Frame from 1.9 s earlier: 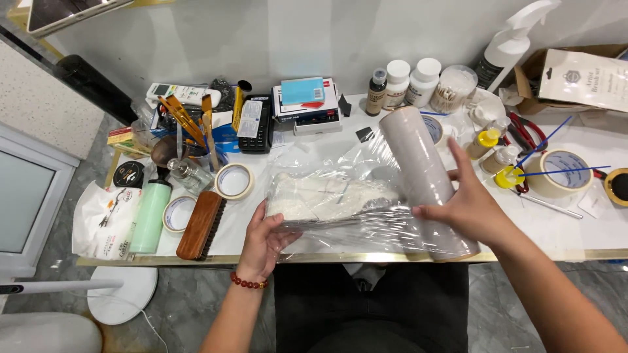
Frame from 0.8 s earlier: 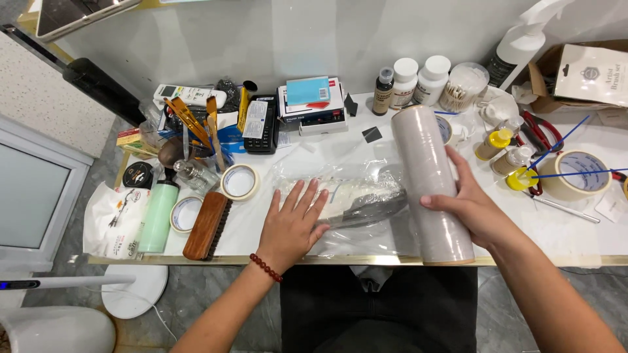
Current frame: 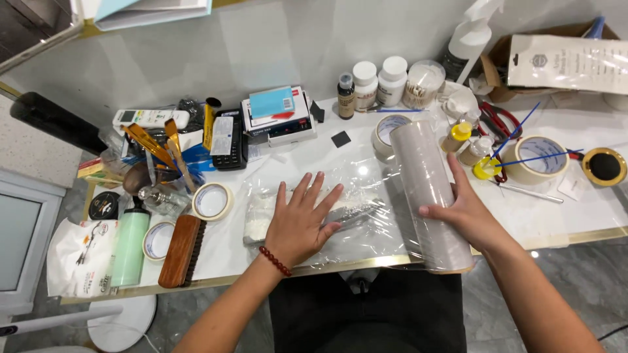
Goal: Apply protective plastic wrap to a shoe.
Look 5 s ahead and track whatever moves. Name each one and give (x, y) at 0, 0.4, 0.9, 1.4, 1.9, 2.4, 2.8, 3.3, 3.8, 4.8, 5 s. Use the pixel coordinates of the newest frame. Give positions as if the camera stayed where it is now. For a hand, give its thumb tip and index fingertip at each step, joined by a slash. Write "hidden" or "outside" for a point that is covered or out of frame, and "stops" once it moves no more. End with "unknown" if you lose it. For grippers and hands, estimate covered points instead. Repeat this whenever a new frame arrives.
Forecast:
white sneaker: (314, 211) (314, 211) (314, 211) (314, 211) (314, 211) (314, 211) (314, 211) (315, 216) (315, 217) (320, 230) (318, 229)
roll of plastic wrap: (431, 196) (441, 205) (440, 200) (446, 203) (448, 203) (448, 201) (448, 201) (454, 198) (456, 197) (395, 201) (381, 208)
left hand: (341, 225)/(340, 188) (342, 230)/(336, 187) (313, 193)/(317, 166) (344, 207)/(340, 169) (375, 188)/(391, 179) (377, 187)/(382, 185) (370, 183)/(369, 187) (367, 177)/(371, 195) (348, 230)/(379, 213) (330, 226)/(340, 163) (333, 212)/(336, 158)
right hand: (422, 212)/(450, 156) (432, 221)/(453, 160) (428, 215)/(456, 158) (443, 211)/(477, 159) (441, 218)/(485, 167) (443, 216)/(479, 168) (442, 216)/(478, 169) (444, 210)/(486, 167) (445, 209)/(485, 163) (373, 185)/(355, 161) (366, 191)/(351, 175)

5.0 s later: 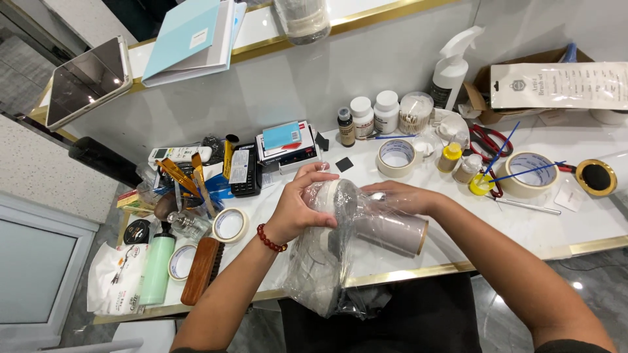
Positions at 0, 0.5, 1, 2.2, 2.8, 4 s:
white sneaker: (322, 245) (316, 246) (315, 254) (297, 189) (264, 165) (243, 218)
roll of plastic wrap: (385, 227) (374, 227) (377, 232) (348, 292) (411, 284) (391, 287)
left hand: (335, 229)/(337, 180) (336, 230)/(324, 183) (319, 256)/(333, 183) (227, 57)/(228, 85) (209, 95)/(198, 116) (256, 182)/(165, 149)
right hand: (369, 211)/(355, 197) (388, 228)/(356, 175) (360, 255)/(361, 181) (411, 236)/(353, 217) (465, 284)/(395, 231) (427, 269)/(375, 249)

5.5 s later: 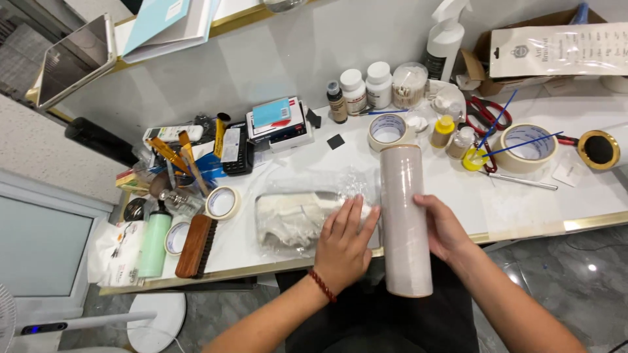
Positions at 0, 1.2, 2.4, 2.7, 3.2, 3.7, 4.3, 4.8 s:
roll of plastic wrap: (405, 220) (421, 215) (426, 202) (425, 202) (425, 202) (425, 202) (425, 199) (423, 195)
silver craft knife: (522, 180) (522, 180) (398, 173) (388, 170) (385, 171) (382, 168) (386, 174) (383, 205)
left hand: (361, 236)/(378, 207) (398, 235)/(402, 206) (426, 268)/(424, 227) (362, 169)/(363, 163) (369, 179)/(368, 176) (397, 207)/(394, 202) (439, 264)/(449, 244) (448, 273)/(452, 257)
right hand: (418, 197)/(398, 199) (426, 196)/(438, 177) (397, 181)/(399, 173) (395, 184)/(394, 175) (394, 185)/(391, 176) (404, 185)/(398, 172) (396, 191)/(396, 183) (396, 224)/(397, 216)

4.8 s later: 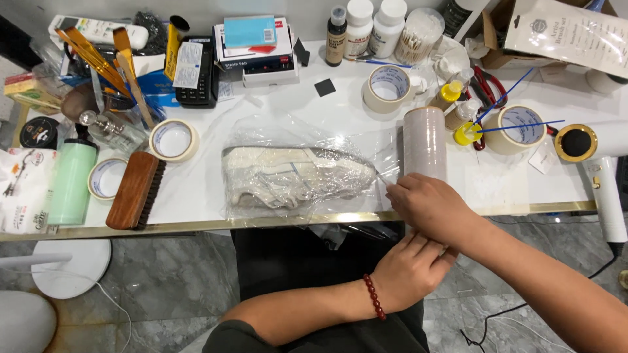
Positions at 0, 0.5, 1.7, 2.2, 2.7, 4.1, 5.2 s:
roll of plastic wrap: (426, 176) (428, 182) (435, 191) (437, 187) (478, 201) (356, 27) (341, 41)
silver craft knife: (386, 182) (387, 241) (477, 178) (463, 169) (449, 159) hidden hidden
left hand: (444, 262)/(451, 247) (448, 275)/(454, 236) (444, 285)/(467, 264) (393, 193)/(392, 162) (371, 174)/(359, 137) (210, 170)/(201, 148) (228, 168)/(208, 150)
right hand: (393, 204)/(395, 195) (400, 264)/(396, 251) (487, 195)/(485, 180) (431, 184)/(469, 146) (476, 206)/(509, 163) (335, 87)/(355, 20) (333, 77)/(363, 31)

